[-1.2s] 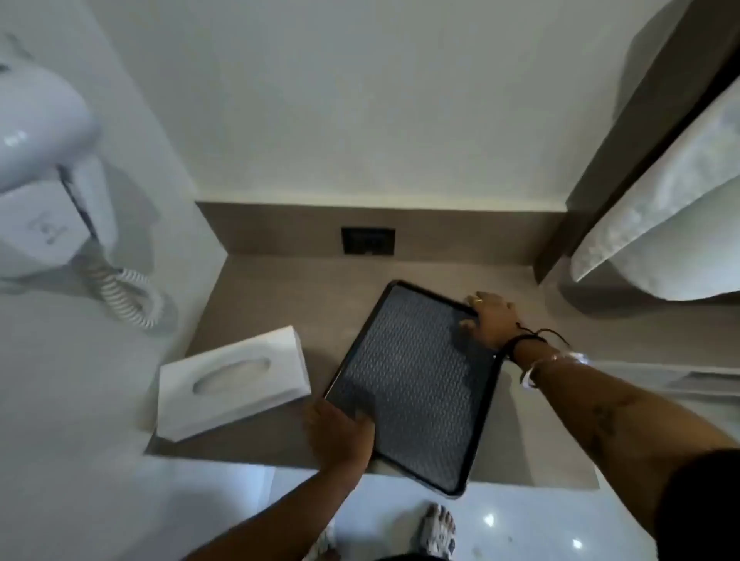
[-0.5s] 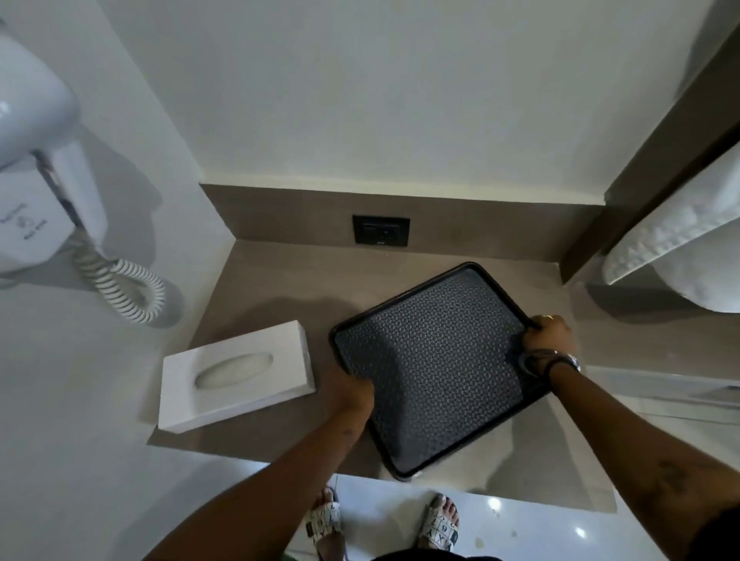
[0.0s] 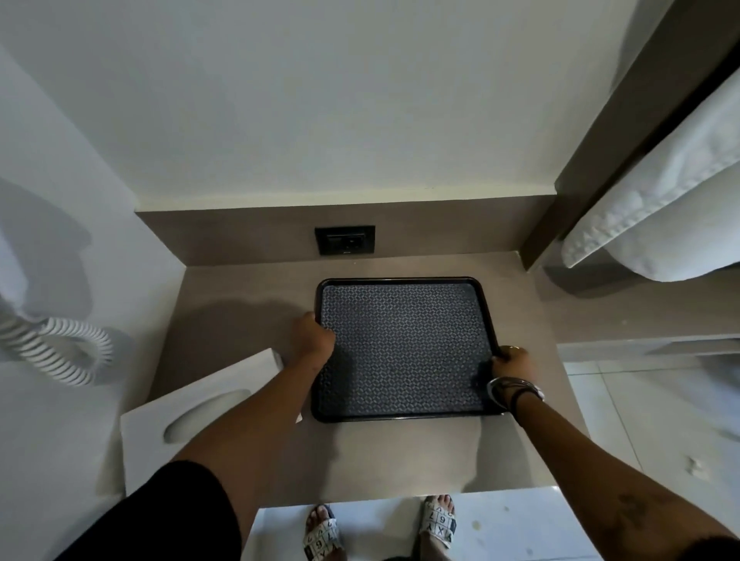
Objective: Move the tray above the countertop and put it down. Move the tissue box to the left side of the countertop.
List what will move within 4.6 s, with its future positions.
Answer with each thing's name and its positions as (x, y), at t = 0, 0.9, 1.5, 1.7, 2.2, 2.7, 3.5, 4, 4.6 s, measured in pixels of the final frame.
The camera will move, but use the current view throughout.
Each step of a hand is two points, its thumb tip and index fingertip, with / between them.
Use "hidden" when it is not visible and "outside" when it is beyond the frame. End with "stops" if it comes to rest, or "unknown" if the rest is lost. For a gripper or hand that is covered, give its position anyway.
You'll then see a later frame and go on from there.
black rectangular tray: (405, 345) (404, 341) (394, 311) stops
white tissue box: (206, 419) (206, 419) (206, 419) (206, 419) (206, 419) (212, 415) (203, 324) (196, 324) (185, 311)
left hand: (324, 335)/(327, 335) (382, 416)/(350, 381) (372, 376)/(343, 347) (371, 374)/(340, 343) (271, 412)/(243, 338) (218, 467)/(212, 373) (242, 328)/(177, 306) (253, 364)/(212, 315) (235, 344)/(195, 305)
right hand: (495, 365)/(489, 364) (419, 418)/(440, 381) (413, 373)/(431, 341) (414, 373)/(431, 340) (331, 464)/(338, 410) (314, 480)/(330, 417) (318, 476)/(330, 416) (319, 472)/(329, 414) (319, 470)/(329, 414)

